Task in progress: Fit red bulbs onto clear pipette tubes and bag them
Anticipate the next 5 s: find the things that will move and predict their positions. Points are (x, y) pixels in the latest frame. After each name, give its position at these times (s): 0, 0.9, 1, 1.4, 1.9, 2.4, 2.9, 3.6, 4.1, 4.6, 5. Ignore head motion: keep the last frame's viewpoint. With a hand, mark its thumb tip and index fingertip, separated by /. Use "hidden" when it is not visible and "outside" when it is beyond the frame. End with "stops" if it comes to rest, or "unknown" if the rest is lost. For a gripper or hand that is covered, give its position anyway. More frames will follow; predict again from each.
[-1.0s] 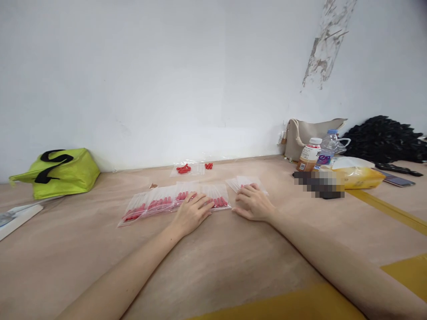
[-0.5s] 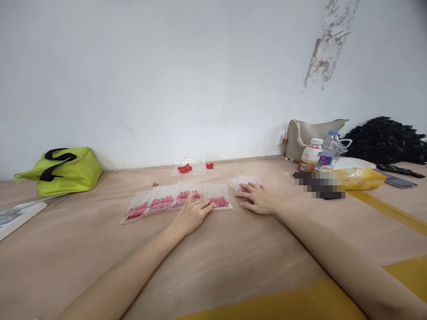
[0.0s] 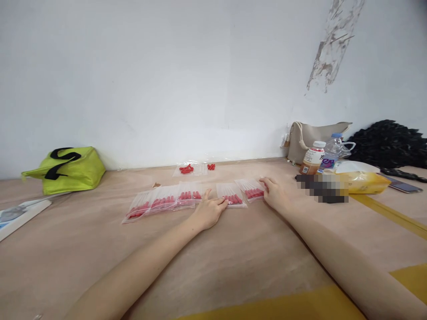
clear bag of red-bulb pipettes: (253, 189) (264, 187) (264, 187) (264, 187) (264, 187) (264, 187) (264, 187) (264, 187) (265, 188) (244, 188) (222, 188)
clear bag of red-bulb pipettes: (231, 196) (245, 187) (245, 187) (245, 187) (245, 187) (245, 187) (245, 187) (245, 187) (245, 187) (245, 187) hidden
clear bag of red-bulb pipettes: hidden (221, 193) (221, 194) (221, 193) (218, 192) (220, 193) (220, 193) (240, 183) (245, 187) stops
left hand: (223, 207)/(231, 203) (214, 203)/(216, 197) (214, 203)/(217, 199) (212, 202)/(215, 203) (212, 202)/(213, 204) (212, 201)/(214, 204) (213, 202)/(212, 206) (211, 205)/(213, 205) (209, 203)/(209, 202) (207, 200)/(205, 200) (211, 202)/(215, 191)
right hand: (268, 188)/(257, 180) (227, 197)/(215, 186) (230, 198)/(218, 191) (237, 197)/(239, 202) (221, 201)/(222, 203) (220, 200)/(221, 204) (236, 197)/(239, 201) (249, 187)/(246, 187) (266, 185)/(275, 184) unknown

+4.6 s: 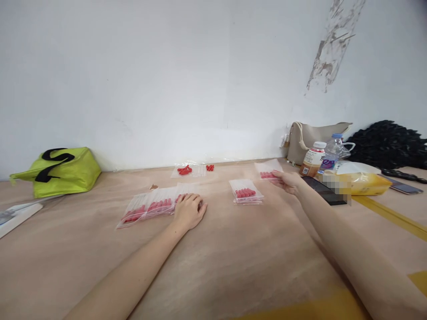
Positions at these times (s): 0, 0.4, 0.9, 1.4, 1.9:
clear bag of red-bulb pipettes: (243, 190) (221, 191) (216, 193) stops
left hand: (206, 203)/(204, 202) (210, 205)/(214, 194) (210, 204)/(210, 206) (205, 203)/(207, 205) (204, 202)/(204, 206)

